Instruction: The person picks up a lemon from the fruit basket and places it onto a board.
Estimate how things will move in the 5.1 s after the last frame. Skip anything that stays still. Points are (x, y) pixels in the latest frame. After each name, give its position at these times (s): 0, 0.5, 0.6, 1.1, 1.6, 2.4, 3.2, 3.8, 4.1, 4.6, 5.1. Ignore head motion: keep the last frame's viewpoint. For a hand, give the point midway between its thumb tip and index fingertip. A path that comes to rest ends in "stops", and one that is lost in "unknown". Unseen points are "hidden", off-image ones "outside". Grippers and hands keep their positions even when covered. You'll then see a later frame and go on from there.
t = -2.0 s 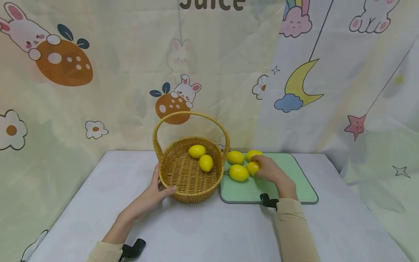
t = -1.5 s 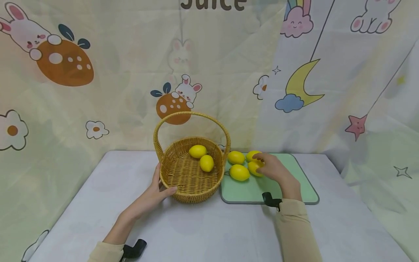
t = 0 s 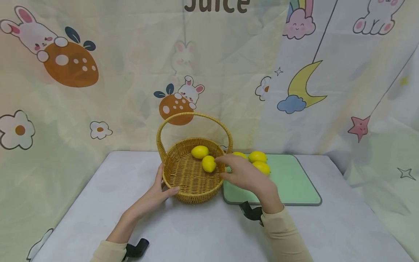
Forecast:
yellow lemon: (209, 164) (209, 164) (209, 164) (206, 166) (206, 166) (204, 173) (206, 171) (189, 188) (193, 184) (195, 183) (198, 179)
right hand: (219, 169) (204, 171) (203, 170) (203, 166) (204, 167) (204, 174) (207, 173) (207, 178) (193, 183) (191, 185) (197, 181)

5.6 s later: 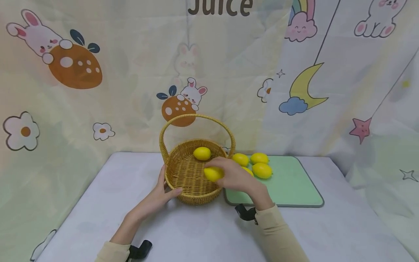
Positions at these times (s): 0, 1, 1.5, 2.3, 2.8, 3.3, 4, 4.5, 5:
yellow lemon: (213, 173) (239, 183) (245, 191) (246, 181) stops
right hand: (212, 176) (239, 184) (247, 188) (249, 185) (241, 179) (227, 174) (206, 169) (201, 162) (200, 161)

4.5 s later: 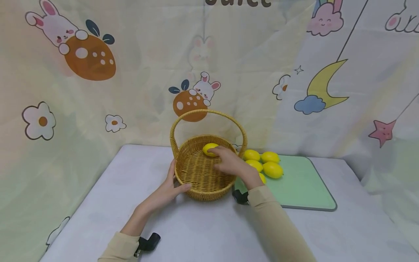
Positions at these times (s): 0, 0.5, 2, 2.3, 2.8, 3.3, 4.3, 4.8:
yellow lemon: (211, 150) (210, 150) (209, 163) (209, 167) (211, 172) (220, 169) (250, 170) (266, 171)
right hand: (211, 159) (209, 157) (209, 163) (209, 167) (211, 172) (219, 170) (248, 172) (266, 172)

